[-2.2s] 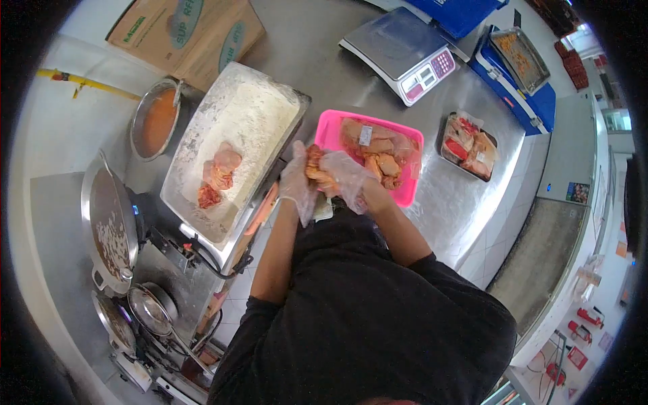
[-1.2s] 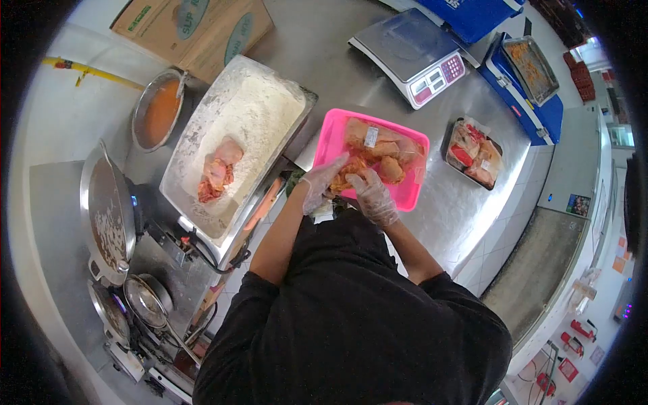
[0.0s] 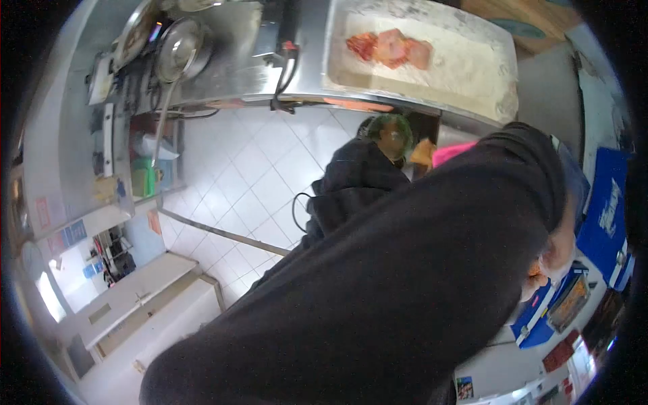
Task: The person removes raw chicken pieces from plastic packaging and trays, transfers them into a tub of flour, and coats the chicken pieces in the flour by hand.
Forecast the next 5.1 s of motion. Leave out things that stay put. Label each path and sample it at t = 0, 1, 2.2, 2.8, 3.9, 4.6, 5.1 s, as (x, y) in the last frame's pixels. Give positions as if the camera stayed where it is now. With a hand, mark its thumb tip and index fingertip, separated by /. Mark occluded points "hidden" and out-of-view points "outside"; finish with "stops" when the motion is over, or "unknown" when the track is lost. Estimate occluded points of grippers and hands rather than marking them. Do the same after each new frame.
raw chicken piece: hidden (496, 202) (464, 146) (403, 57) stops
raw chicken piece: hidden hidden (498, 190) (470, 171) (476, 139) (434, 72) (434, 72)
raw chicken piece: hidden hidden hidden hidden (492, 205) (470, 195) (467, 191)
left hand: (551, 267)/(549, 258) (483, 185)/(495, 177) (476, 137)/(473, 134) (456, 132)/(461, 122) (494, 126)/(488, 131) (470, 156)/(457, 149) (473, 186)/(464, 175)
right hand: (547, 264)/(548, 256) (483, 209)/(487, 206) (469, 159)/(472, 148) (466, 174)/(467, 177) (483, 155)/(476, 149) (463, 207)/(467, 205) (477, 201)/(476, 205)

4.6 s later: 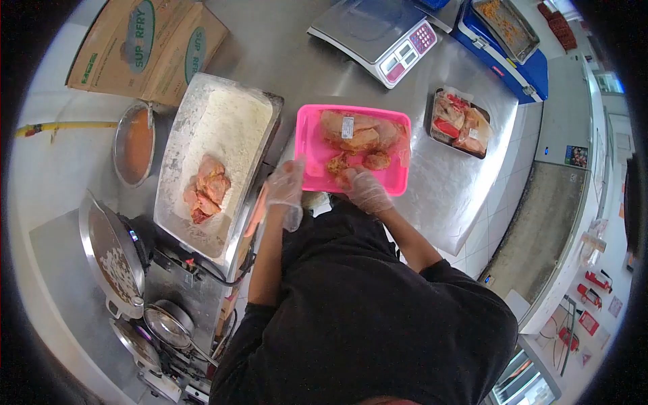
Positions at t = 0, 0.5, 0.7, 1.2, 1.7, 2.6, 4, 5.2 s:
raw chicken piece: (339, 167) (336, 168) (337, 165) (328, 157) (325, 158) (228, 175) (212, 163) (212, 163)
raw chicken piece: (377, 160) (377, 160) (377, 160) (377, 160) (377, 160) (374, 157) (335, 156) (334, 167)
left hand: (297, 164)/(294, 168) (333, 160)/(325, 160) (332, 155)/(330, 158) (325, 152)/(327, 159) (320, 146)/(316, 160) (220, 164)/(216, 168) (317, 145)/(323, 157) (330, 153)/(329, 160)
right hand: (348, 180)/(349, 173) (343, 167)/(351, 162) (335, 163)/(341, 153) (330, 172)/(332, 148) (326, 171)/(332, 147) (359, 160)/(368, 149) (337, 162)/(341, 156) (336, 173)/(333, 156)

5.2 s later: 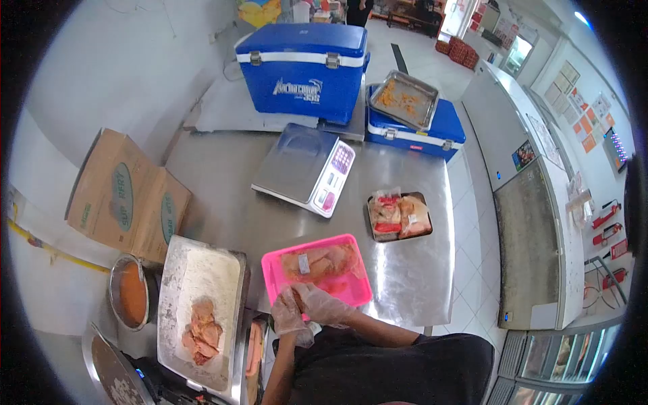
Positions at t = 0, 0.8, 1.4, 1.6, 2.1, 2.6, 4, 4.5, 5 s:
pink plastic tray: (317, 275) (317, 275) (317, 275) (317, 275) (317, 275) (317, 275) (317, 275) (319, 278) (381, 298)
long labelled bag of chicken: (318, 263) (318, 263) (318, 263) (318, 263) (318, 263) (318, 263) (318, 263) (320, 262) (393, 279)
raw chicken piece: (298, 299) (290, 301) (276, 323) (269, 319) (262, 319) (260, 314) (201, 307) stops
left hand: (289, 289)/(293, 294) (280, 306)/(273, 301) (244, 318)/(267, 316) (243, 313)/(264, 318) (238, 313)/(259, 320) (230, 317)/(235, 318) (287, 307)/(280, 311) (271, 309)/(270, 305) (338, 284)/(330, 292)
right hand: (298, 303)/(293, 291) (285, 310)/(281, 306) (273, 327)/(271, 327) (267, 323)/(259, 320) (259, 322)/(254, 318) (247, 307)/(245, 309) (366, 262)/(368, 260) (369, 280)/(371, 281) (424, 312)/(425, 311)

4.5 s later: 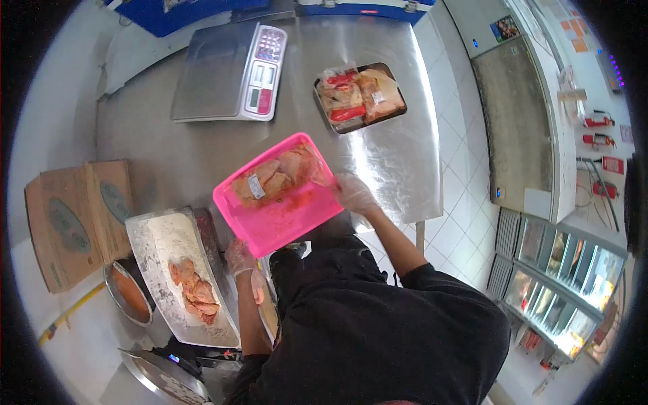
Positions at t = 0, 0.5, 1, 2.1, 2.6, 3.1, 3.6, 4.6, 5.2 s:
pink plastic tray: (280, 194) (358, 200) (406, 176) (382, 187) stops
long labelled bag of chicken: (275, 178) (365, 182) (419, 161) (401, 167) stops
small dark metal tray: (360, 98) (360, 98) (356, 102) (276, 188) stops
clear labelled bag of chicken: (380, 94) (380, 94) (380, 94) (293, 179) (285, 178) (287, 175) (286, 183) (283, 181) (279, 193)
red-printed plastic chicken bag: (341, 96) (341, 96) (341, 96) (252, 187) (242, 194) (242, 194) (242, 194) (239, 194) (231, 224)
left hand: (245, 243)/(243, 239) (302, 201)/(296, 210) (327, 129)/(323, 130) (244, 219)/(239, 222) (238, 202)/(231, 206) (256, 208)/(251, 211) (278, 212)/(274, 206) (228, 165)/(222, 167) (215, 207)/(216, 206)
right hand: (338, 186)/(341, 186) (412, 211)/(414, 209) (445, 205)/(446, 210) (292, 147)/(285, 140) (267, 145)/(263, 140) (266, 141)/(268, 134) (279, 184)/(281, 179) (292, 202)/(292, 194) (252, 227)/(252, 205)

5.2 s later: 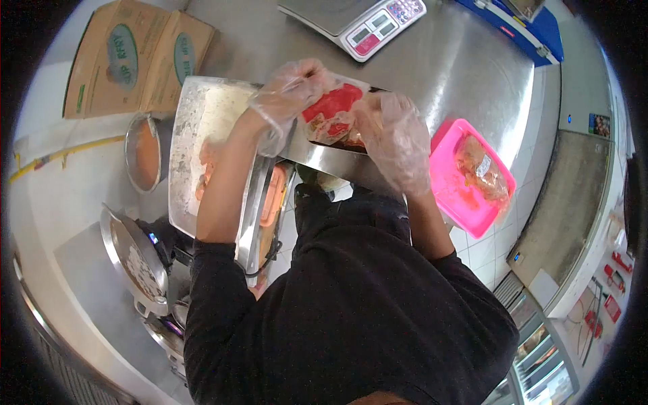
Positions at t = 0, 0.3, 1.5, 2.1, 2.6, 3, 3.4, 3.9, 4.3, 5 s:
red-printed plastic chicken bag: (332, 111) (322, 97) (368, 95) (400, 119) (366, 112) (387, 117) stops
handful of small chicken pieces: hidden hidden hidden hidden (396, 154) (268, 138) (254, 116) (242, 102) (268, 98) (241, 115)
left hand: (326, 87)/(323, 88) (302, 72)/(303, 71) (342, 83)/(345, 85) (358, 132)/(352, 108) (318, 111)/(320, 103) (227, 150)/(229, 147) (196, 143)/(200, 145) (187, 138)/(196, 142) (206, 120)/(217, 113) (189, 138)/(203, 133)
right hand: (357, 124)/(369, 104) (318, 141)/(325, 130) (341, 99)/(340, 89) (405, 133)/(397, 123) (367, 169)/(353, 150) (213, 160)/(223, 155) (202, 140)/(213, 140) (206, 112)/(217, 109) (218, 103)/(222, 100) (198, 131)/(198, 127)

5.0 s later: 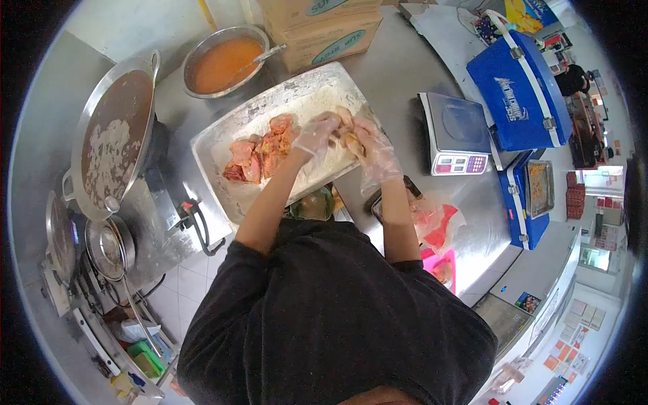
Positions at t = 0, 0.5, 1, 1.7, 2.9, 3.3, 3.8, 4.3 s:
red-printed plastic chicken bag: (436, 223) (436, 223) (436, 223) (436, 223) (429, 210) stops
left hand: (341, 119)/(342, 125) (348, 144)/(349, 139) (330, 132)/(330, 125) (323, 190)/(326, 191) (395, 209)/(395, 198) stops
right hand: (360, 128)/(354, 121) (366, 136)/(369, 122) (392, 144)/(388, 142) (370, 150)/(369, 144) (422, 221)/(420, 218) (411, 227)/(407, 216) (411, 220)/(413, 220) (413, 224)/(412, 216)

